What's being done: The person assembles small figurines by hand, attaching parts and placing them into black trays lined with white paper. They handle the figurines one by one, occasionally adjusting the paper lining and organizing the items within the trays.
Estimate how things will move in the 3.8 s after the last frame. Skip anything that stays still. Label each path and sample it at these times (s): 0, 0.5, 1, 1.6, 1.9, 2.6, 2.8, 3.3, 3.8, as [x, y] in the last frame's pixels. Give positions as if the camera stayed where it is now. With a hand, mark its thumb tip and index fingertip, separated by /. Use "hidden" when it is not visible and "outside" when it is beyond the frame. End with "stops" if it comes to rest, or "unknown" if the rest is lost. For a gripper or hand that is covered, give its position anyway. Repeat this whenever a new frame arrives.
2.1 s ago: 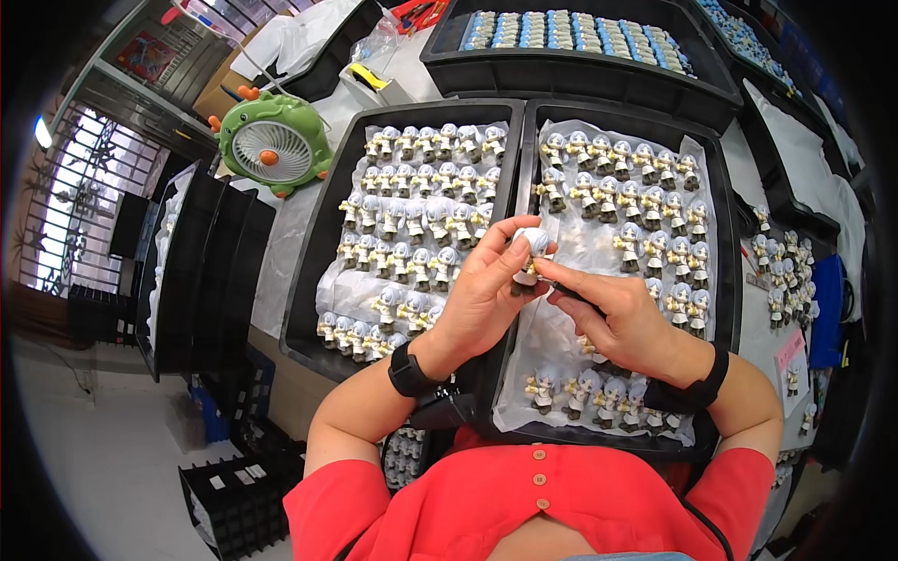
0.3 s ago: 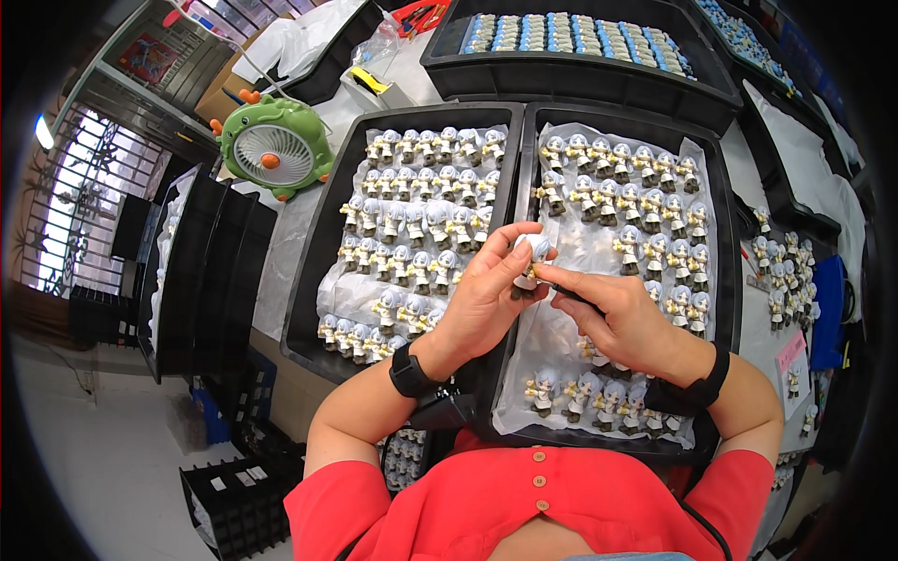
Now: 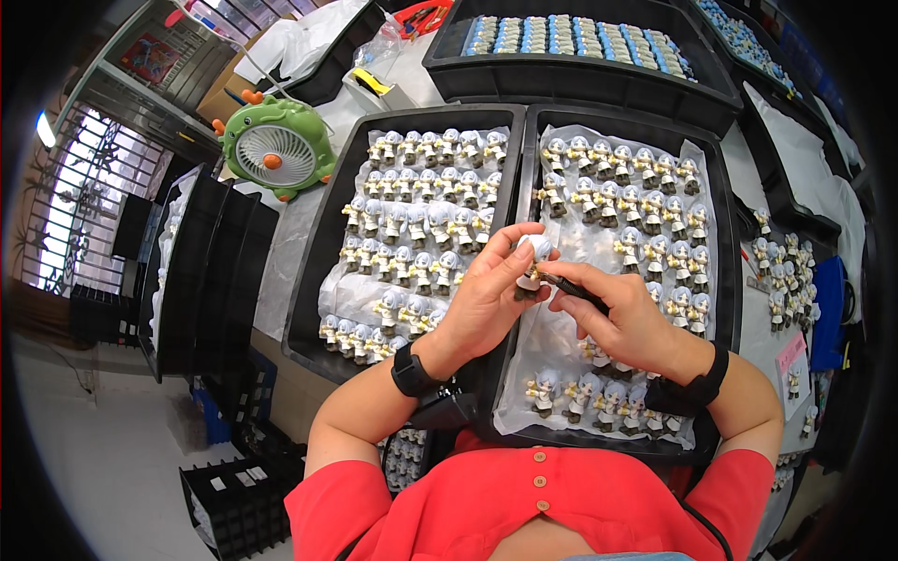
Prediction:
black-handled craft tool: [575, 290] [581, 274] [581, 262] [570, 293] [568, 293] [566, 294] [565, 293] [563, 292] hidden
left hand: [523, 243]/[538, 228] [540, 257]/[558, 232] [525, 250]/[546, 222] [511, 237]/[530, 215] [510, 236]/[530, 216] [517, 240]/[534, 220] stops
right hand: [569, 306]/[549, 262] [581, 287]/[567, 223] [583, 279]/[571, 218] [567, 311]/[546, 267] stops

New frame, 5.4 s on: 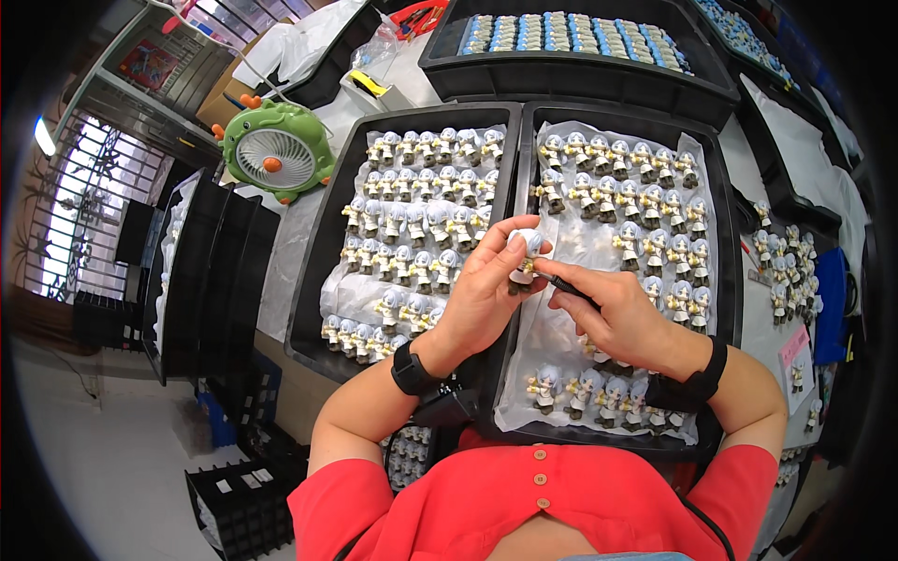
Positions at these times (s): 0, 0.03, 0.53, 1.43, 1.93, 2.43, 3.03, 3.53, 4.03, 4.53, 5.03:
black-handled craft tool: [567, 288] [567, 287] [563, 291] [561, 291] [561, 290] [561, 288] [561, 289] [562, 289] [560, 293] [554, 296] [553, 303]

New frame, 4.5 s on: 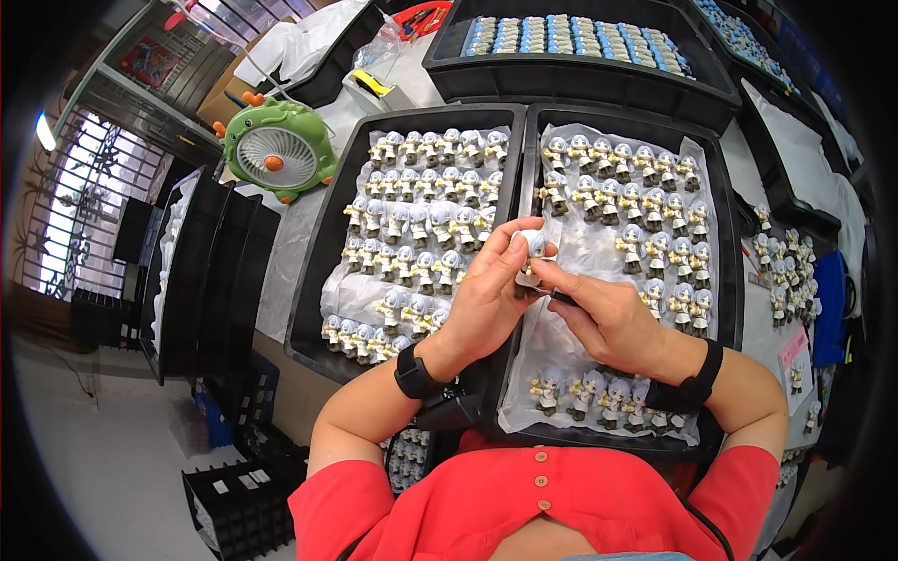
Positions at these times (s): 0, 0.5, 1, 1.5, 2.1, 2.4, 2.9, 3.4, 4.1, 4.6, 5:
black-handled craft tool: [560, 297] [558, 304] [547, 317] [569, 296] [597, 256] [593, 257] [585, 271] [578, 282] [775, 204] hidden hidden
left hand: [514, 237]/[535, 221] [516, 237]/[537, 223] [521, 239]/[540, 223] [513, 235]/[535, 220] [506, 231]/[541, 216] [505, 230]/[541, 217] [503, 232]/[539, 218] [505, 231]/[539, 219] [492, 209]/[543, 206] [488, 213]/[538, 216] [481, 212]/[540, 213]
right hand: [562, 312]/[543, 262] [557, 315]/[539, 263] [557, 329]/[527, 295] [566, 310]/[543, 270] [590, 266]/[571, 223] [586, 271]/[568, 230] [576, 286]/[558, 245] [570, 293]/[551, 259] [767, 199]/[761, 164] [747, 267]/[744, 247] [714, 209]/[701, 166]

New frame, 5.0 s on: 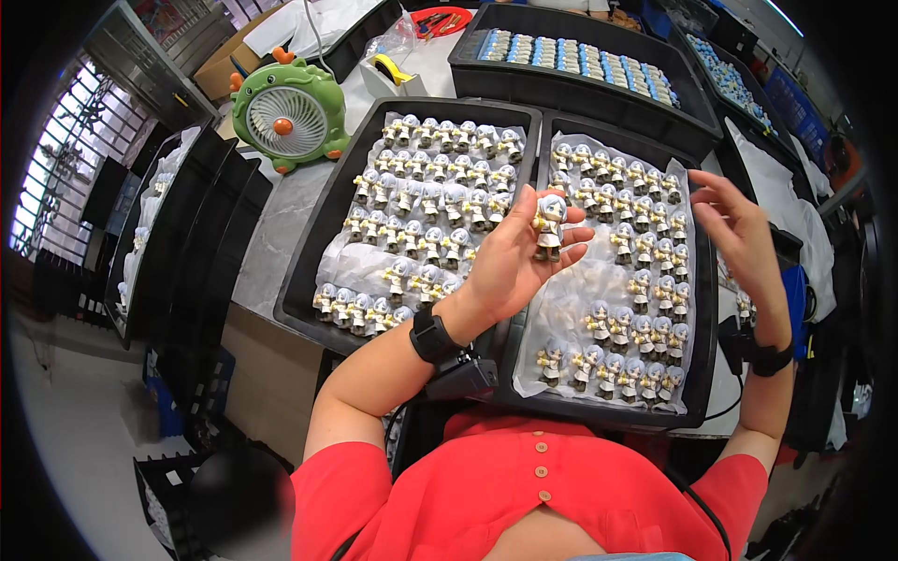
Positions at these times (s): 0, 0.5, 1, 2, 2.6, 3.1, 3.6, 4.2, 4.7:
white-haired figurine with gold staff: [550, 226] [559, 228] [571, 249] [583, 259] [581, 254] [580, 246] [424, 208] [352, 268] [364, 269]
left hand: [517, 187]/[564, 197] [535, 203]/[562, 193] [543, 215]/[581, 228] [550, 218]/[580, 241] [549, 218]/[585, 251] [544, 215]/[577, 240] [412, 202]/[413, 193] [367, 272]/[361, 257] [370, 277]/[368, 253]
right hand: [702, 208]/[694, 176] [568, 283]/[582, 193] [560, 291]/[575, 206] [561, 283]/[572, 231] [562, 278]/[571, 231] [563, 268]/[568, 220] [598, 223]/[600, 188] [598, 224]/[597, 195] [581, 255]/[575, 234]

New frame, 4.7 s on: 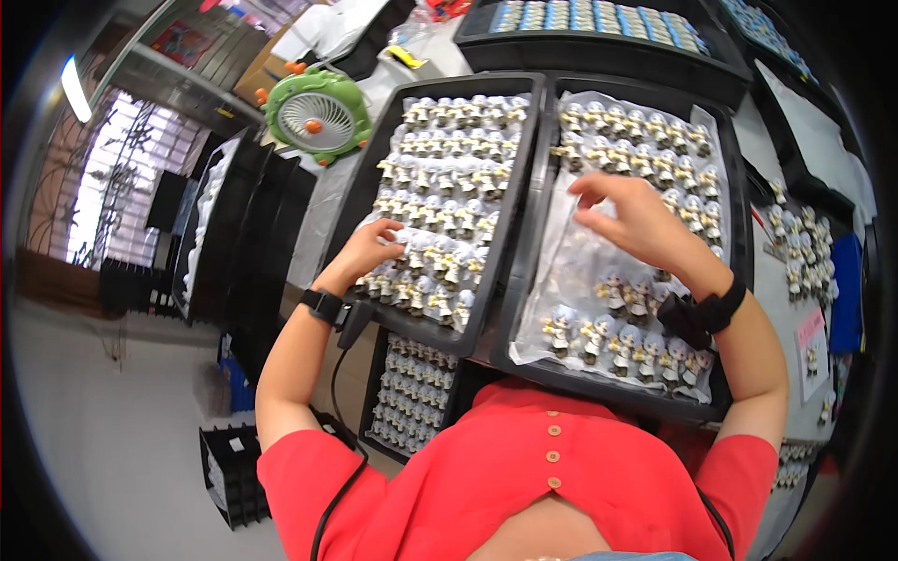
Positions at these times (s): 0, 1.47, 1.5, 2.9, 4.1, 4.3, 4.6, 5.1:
white-haired figurine with gold staff: [612, 289] [565, 182] [565, 182] [564, 186] [567, 193] stops
left hand: [400, 251]/[400, 229] [547, 173]/[573, 161] [546, 172]/[574, 161] [540, 171]/[572, 165] [544, 175]/[586, 174] stops
right hand: [583, 216]/[577, 194] [569, 240]/[576, 134] [569, 239]/[576, 134] [566, 236]/[572, 134] [565, 240]/[564, 146] [564, 240]/[562, 147] [562, 240]/[561, 150] [563, 240]/[560, 163]

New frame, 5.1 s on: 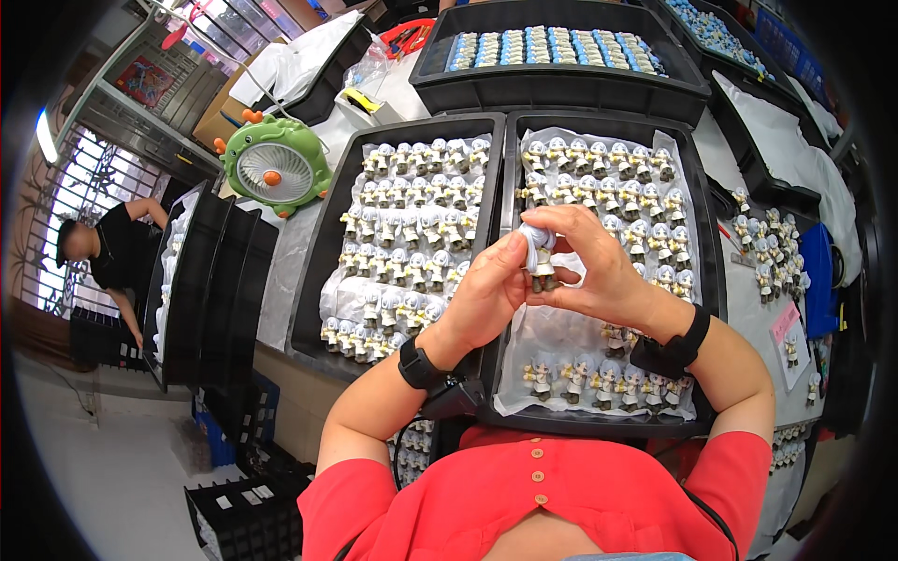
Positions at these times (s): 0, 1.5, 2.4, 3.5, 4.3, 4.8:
white-haired figurine with gold staff: [539, 255] [348, 293] hidden hidden hidden hidden
left hand: [513, 229]/[556, 228] [360, 283]/[354, 281] [349, 287]/[344, 263] [432, 307]/[464, 259] [522, 400]/[572, 375] [538, 344]/[558, 313]
right hand: [536, 291]/[529, 217] [552, 260]/[542, 205] [507, 256]/[499, 237] [782, 381]/[796, 370] [590, 228]/[587, 209] [577, 228]/[568, 219]

